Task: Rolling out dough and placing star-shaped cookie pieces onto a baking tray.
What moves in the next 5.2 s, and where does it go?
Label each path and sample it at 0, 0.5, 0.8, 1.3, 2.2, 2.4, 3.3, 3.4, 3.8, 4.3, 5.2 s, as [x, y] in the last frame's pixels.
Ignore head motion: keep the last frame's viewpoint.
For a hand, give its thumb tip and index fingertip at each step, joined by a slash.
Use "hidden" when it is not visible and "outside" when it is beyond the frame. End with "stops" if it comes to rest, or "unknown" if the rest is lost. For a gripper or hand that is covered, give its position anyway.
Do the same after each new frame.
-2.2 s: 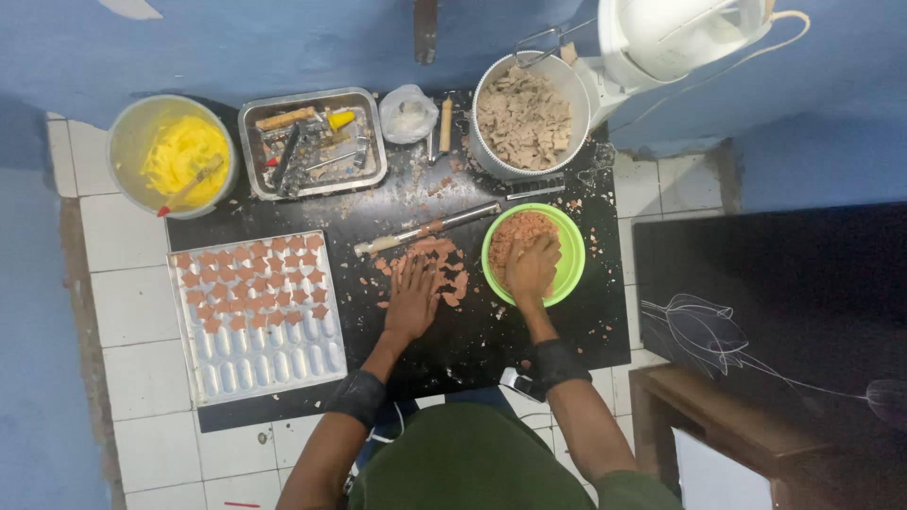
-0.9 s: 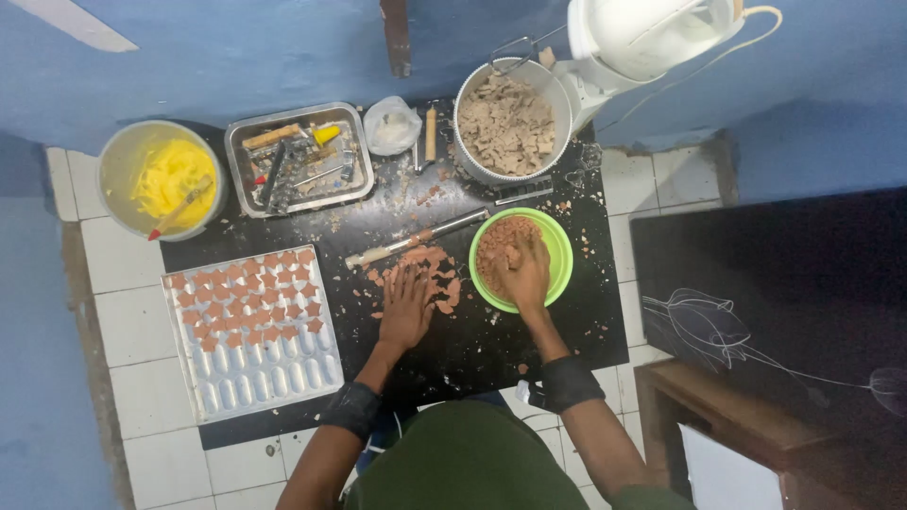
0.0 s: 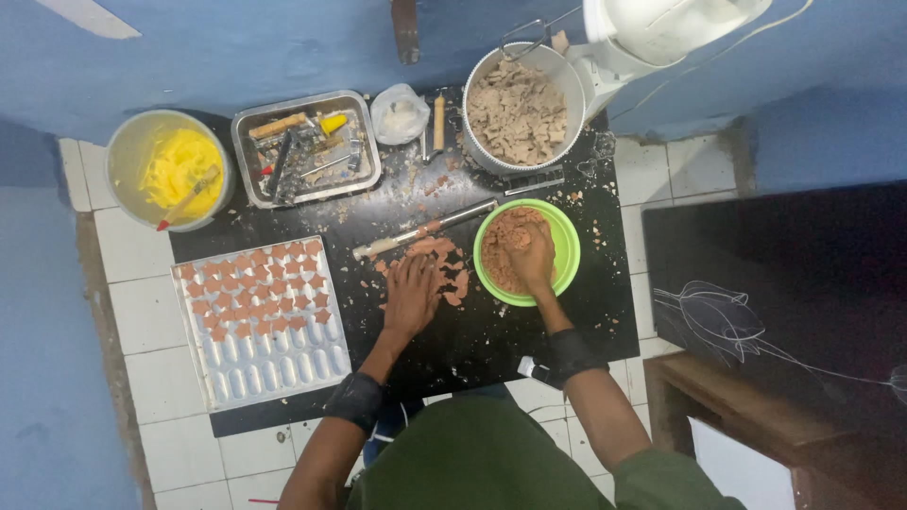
reddish-brown dough ball: [523, 241] [525, 256] [524, 257] [526, 257] [547, 263] [552, 273] [451, 301] [449, 301] [450, 300] [439, 304] [520, 258]
reddish-brown dough scraps: [425, 271] [428, 274] [424, 281] [424, 285] [411, 281] [411, 281] [399, 290] [400, 293] [402, 309] [386, 296] [498, 257]
left hand: [439, 296]/[430, 260] [448, 284]/[454, 252] [444, 293]/[442, 281] [450, 292]/[444, 285] [532, 274]/[528, 254] [492, 289]/[499, 269] [429, 297]/[421, 269] [425, 293]/[422, 273] [428, 306]/[418, 309] [397, 276]/[397, 296] [503, 252]/[504, 243]
right hand: [503, 244]/[520, 225] [508, 254]/[521, 234] [511, 258]/[527, 238] [511, 259]/[527, 241] [536, 267]/[539, 247] [548, 270]/[553, 250] [445, 326]/[452, 288] [444, 325]/[450, 288] [439, 310]/[440, 286] [427, 307]/[421, 294] [510, 258]/[523, 235]

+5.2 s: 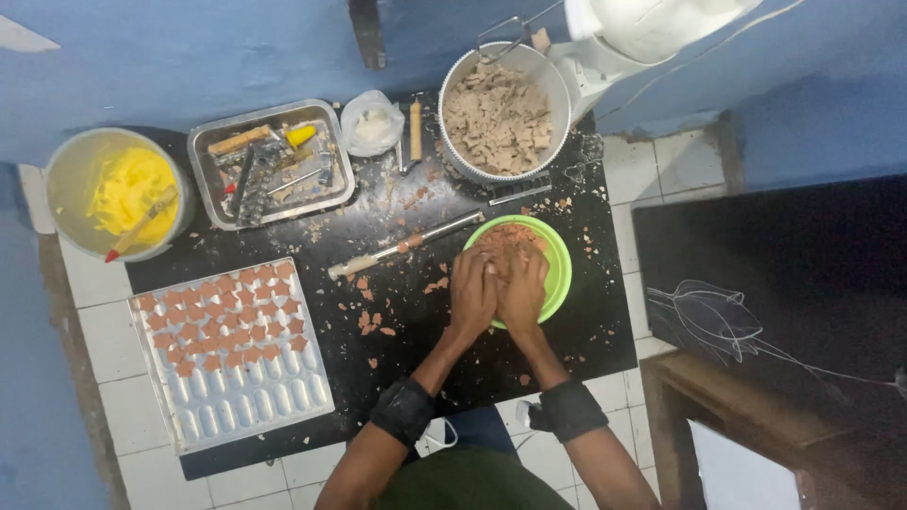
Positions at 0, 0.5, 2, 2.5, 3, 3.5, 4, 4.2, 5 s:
left hand: [488, 263]/[489, 252] [479, 260]/[474, 247] [478, 256]/[480, 246] [514, 249]/[511, 227] [524, 247]/[521, 240] [501, 238]/[505, 224] [494, 245]/[492, 240] [485, 250]/[493, 248] [523, 253]/[531, 252]
right hand: [496, 268]/[510, 242] [482, 254]/[501, 247] [488, 253]/[499, 235] [515, 263]/[524, 234] [522, 238]/[504, 241] [541, 245]/[519, 236] [525, 238]/[503, 229] [510, 248]/[506, 226] [548, 247]/[523, 237]

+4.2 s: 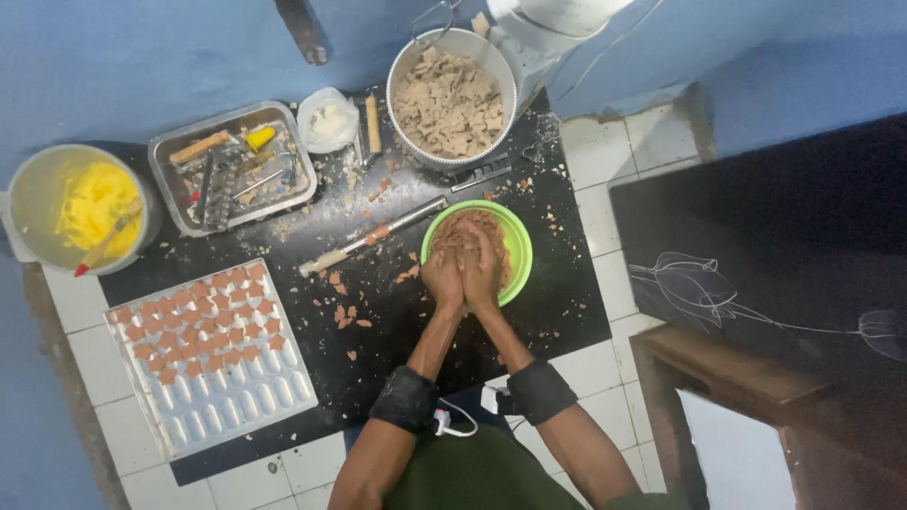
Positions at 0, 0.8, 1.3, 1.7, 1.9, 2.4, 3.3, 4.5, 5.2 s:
reddish-brown dough ball: [463, 264] [490, 269] [471, 270] [473, 267] [473, 254] [482, 249] [480, 259] [485, 264] [472, 267]
left hand: [453, 249]/[462, 246] [489, 248]/[498, 247] [441, 245]/[457, 242] [457, 241]/[473, 234] [453, 240]/[478, 232] [462, 244]/[466, 236] [463, 235]/[471, 231] [476, 237]/[473, 225] [454, 237]/[472, 240]
right hand: [474, 244]/[469, 223] [511, 240]/[487, 233] [471, 261]/[462, 245] [482, 243]/[471, 243] [486, 230]/[477, 225] [493, 231]/[490, 246] [498, 224]/[482, 226] [496, 244]/[488, 241] [475, 249]/[474, 235]

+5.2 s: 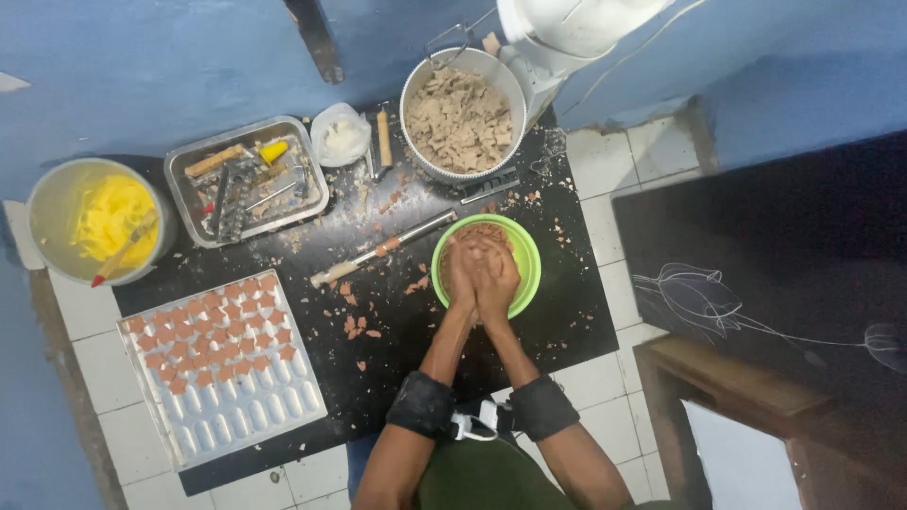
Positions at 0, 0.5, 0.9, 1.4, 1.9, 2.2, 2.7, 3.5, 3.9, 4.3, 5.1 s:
green plastic bowl: [486, 268] [486, 268] [486, 268] [486, 268] [486, 268] [486, 268] [486, 268] [486, 268] [486, 268] [489, 269] [530, 250]
reddish-brown dough ball: [479, 268] [486, 267] [481, 271] [495, 261] [503, 268] [504, 282] [507, 272] [503, 263] [498, 265] [430, 272] [417, 311]
left hand: [461, 237]/[478, 240] [482, 233]/[482, 212] [487, 248]/[485, 247] [483, 235]/[486, 224] [496, 250]/[505, 260] [476, 228]/[487, 221] [499, 250]/[504, 230] [505, 239]/[492, 228] [497, 242]/[503, 252] [407, 249]/[423, 250] [401, 291]/[417, 289]
right hand: [482, 250]/[481, 236] [508, 238]/[488, 226] [511, 251]/[494, 237] [513, 237]/[502, 245] [534, 250]/[527, 234] [518, 251]/[496, 246] [528, 238]/[506, 237] [519, 236]/[503, 225] [529, 236]/[501, 232] [470, 296]/[471, 276] [488, 286]/[487, 268]

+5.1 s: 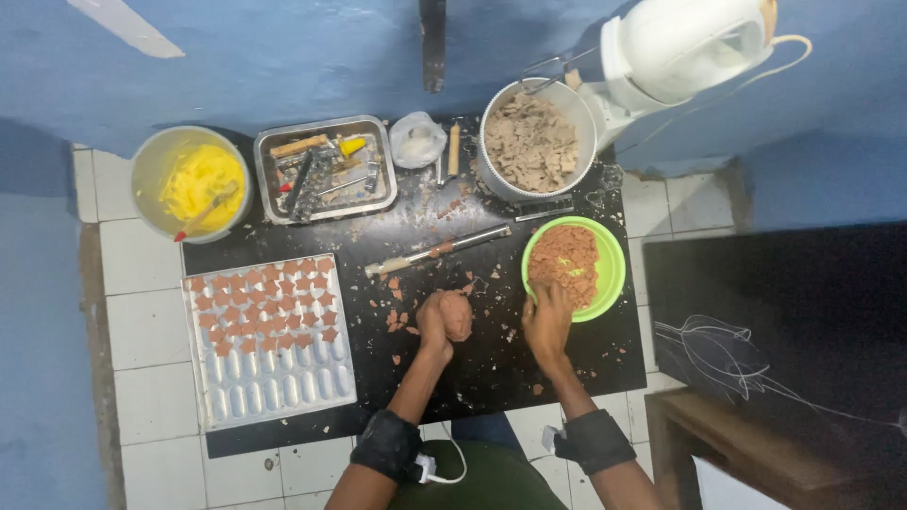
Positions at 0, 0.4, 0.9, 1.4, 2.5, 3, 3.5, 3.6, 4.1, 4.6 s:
reddish-brown dough ball: [452, 315] [432, 328] [424, 338] [413, 342] [412, 315] [417, 305] [401, 320] [400, 319] [397, 328] [443, 316]
left hand: [440, 293]/[454, 293] [418, 309]/[428, 308] [410, 318]/[417, 312] [396, 329]/[403, 319] [395, 296]/[410, 293] [402, 287]/[415, 284] [384, 302]/[393, 298] [381, 305]/[391, 301] [380, 315]/[389, 310] [427, 302]/[434, 307]
right hand: [526, 298]/[527, 282] [462, 312]/[449, 295] [468, 315]/[462, 286] [424, 300]/[435, 268] [406, 153]/[403, 149] [399, 172]/[396, 164] [451, 294]/[450, 277] [423, 329]/[426, 297] [416, 330]/[408, 297] [441, 287]/[437, 295]

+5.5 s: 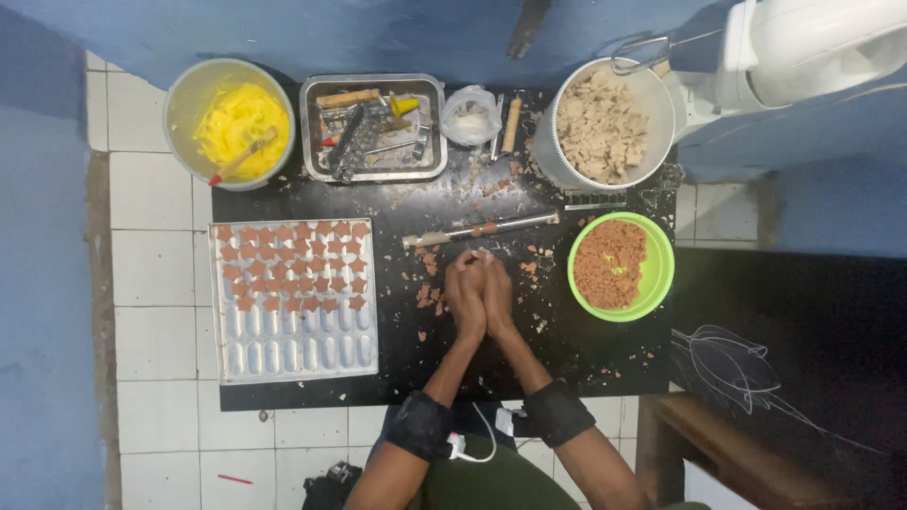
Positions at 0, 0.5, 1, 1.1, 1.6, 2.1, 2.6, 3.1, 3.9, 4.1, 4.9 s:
reddish-brown dough ball: [478, 283] [487, 289] [514, 266] [521, 278] [513, 292] [492, 284] [489, 277] [481, 289] stops
metal rolling pin: [480, 229] [480, 229] [480, 229] [480, 229] [480, 229] [480, 229] [480, 229] [480, 229] [479, 222] [477, 213] [482, 210]
left hand: [458, 261]/[466, 261] [488, 266]/[494, 265] [498, 252]/[497, 231] [503, 250]/[507, 236] [499, 256]/[505, 271] [489, 265]/[485, 263] [488, 254]/[478, 240] [468, 270]/[460, 258] [526, 259]/[509, 236] [534, 258]/[517, 227] [510, 276]/[505, 240]
right hand: [496, 251]/[478, 252] [503, 250]/[493, 239] [531, 249]/[517, 247] [538, 251]/[524, 256] [534, 256]/[514, 258] [510, 250]/[510, 240] [500, 257]/[497, 255] [490, 270]/[490, 268] [534, 253]/[529, 250] [537, 258]/[531, 250] [518, 250]/[514, 244]

